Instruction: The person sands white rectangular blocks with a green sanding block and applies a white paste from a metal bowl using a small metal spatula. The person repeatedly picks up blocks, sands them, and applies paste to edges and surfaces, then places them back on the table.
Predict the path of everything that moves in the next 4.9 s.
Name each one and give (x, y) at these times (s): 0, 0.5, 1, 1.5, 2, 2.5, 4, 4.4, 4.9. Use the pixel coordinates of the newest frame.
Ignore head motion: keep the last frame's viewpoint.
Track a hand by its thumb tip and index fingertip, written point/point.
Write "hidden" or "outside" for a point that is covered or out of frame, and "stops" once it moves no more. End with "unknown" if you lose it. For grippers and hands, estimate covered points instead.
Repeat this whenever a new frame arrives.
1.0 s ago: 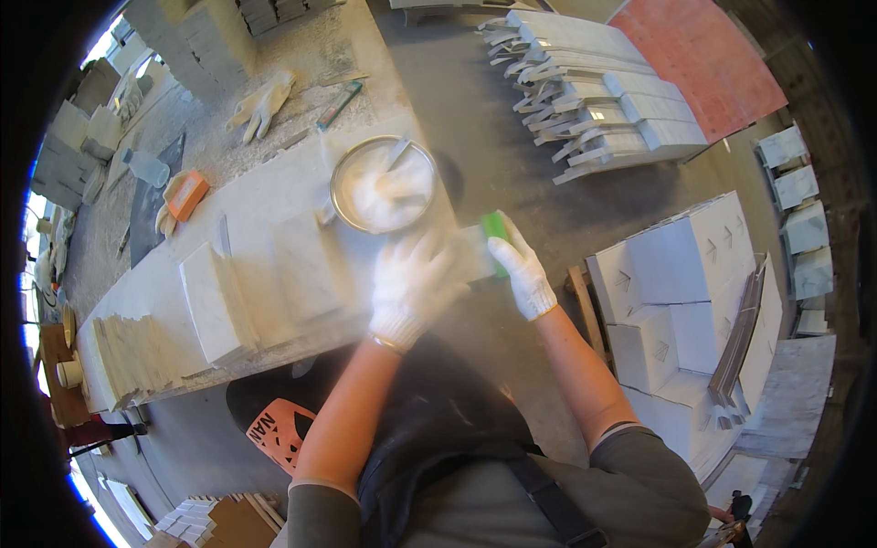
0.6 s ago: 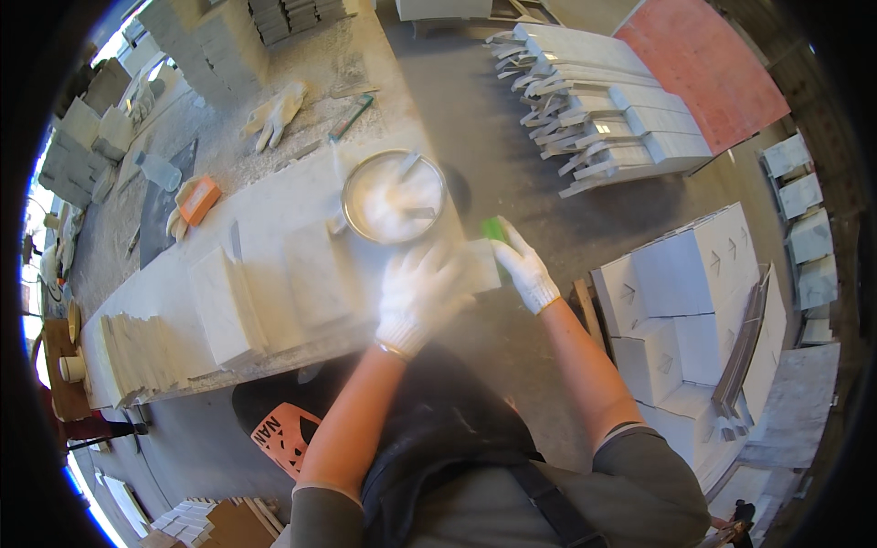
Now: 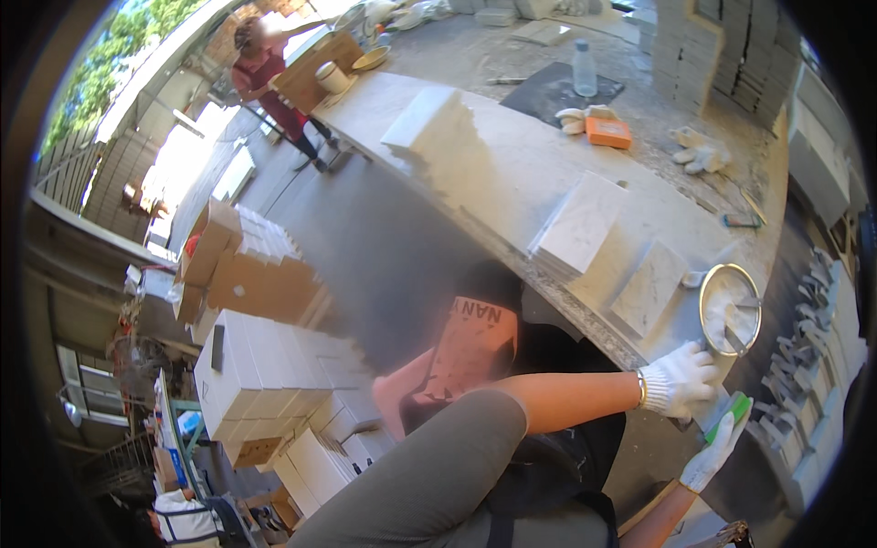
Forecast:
green sanding block: (730, 416) (731, 411) (719, 420) (718, 411) (722, 405) (717, 414) (712, 424) (706, 431) (696, 438)
white rectangular marble tile: (702, 401) (700, 398) (696, 396) (697, 395) (696, 392) (697, 395) (695, 394) (675, 403) (617, 420)
left hand: (686, 416)/(702, 396) (686, 413)/(701, 399) (680, 417)/(704, 394) (674, 415)/(701, 390) (674, 414)/(702, 388) (674, 415)/(701, 389) (675, 413)/(702, 385) (682, 410)/(703, 383) (636, 411)/(647, 399)
right hand: (733, 411)/(745, 394) (736, 410)/(747, 394) (721, 416)/(742, 401) (722, 409)/(736, 397) (726, 404)/(738, 393) (723, 410)/(735, 397) (720, 422)/(725, 408) (708, 441)/(728, 410) (692, 464)/(718, 397)

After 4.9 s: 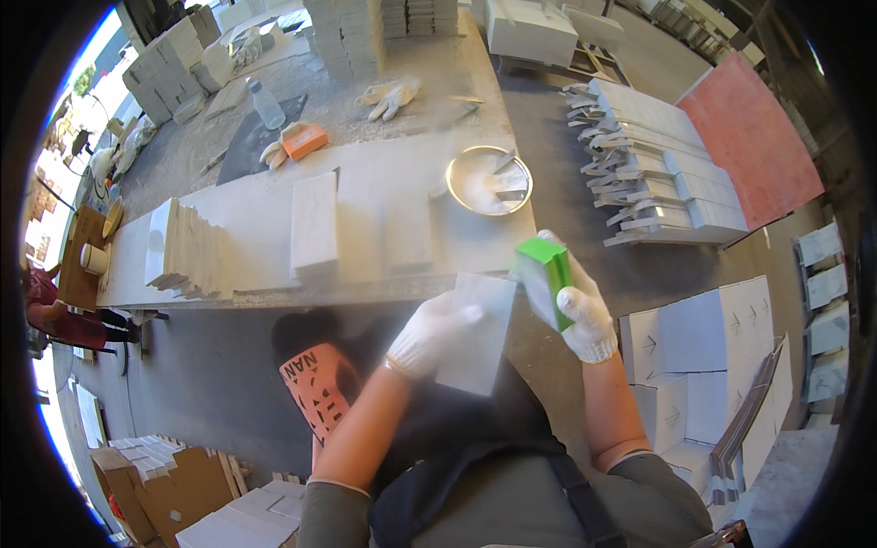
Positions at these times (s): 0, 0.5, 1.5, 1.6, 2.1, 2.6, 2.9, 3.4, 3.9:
green sanding block: (544, 281) (425, 311) (376, 330) (384, 326) (376, 339) (377, 333) (365, 361) (377, 313) (377, 348)
white rectangular marble tile: (476, 333) (409, 371) (353, 397) (357, 398) (360, 393) (367, 392) stops
left hand: (479, 313)/(484, 298) (398, 351)/(402, 335) (340, 378)/(341, 361) (340, 379)/(340, 362) (347, 377)/(346, 359) (352, 375)/(350, 357) stops
right hand: (559, 297)/(534, 241) (435, 351)/(435, 281) (388, 360)/(376, 298) (391, 362)/(379, 302) (396, 376)/(368, 316) (394, 366)/(373, 313) (391, 382)/(364, 334) (389, 354)/(374, 298) (392, 376)/(366, 325)

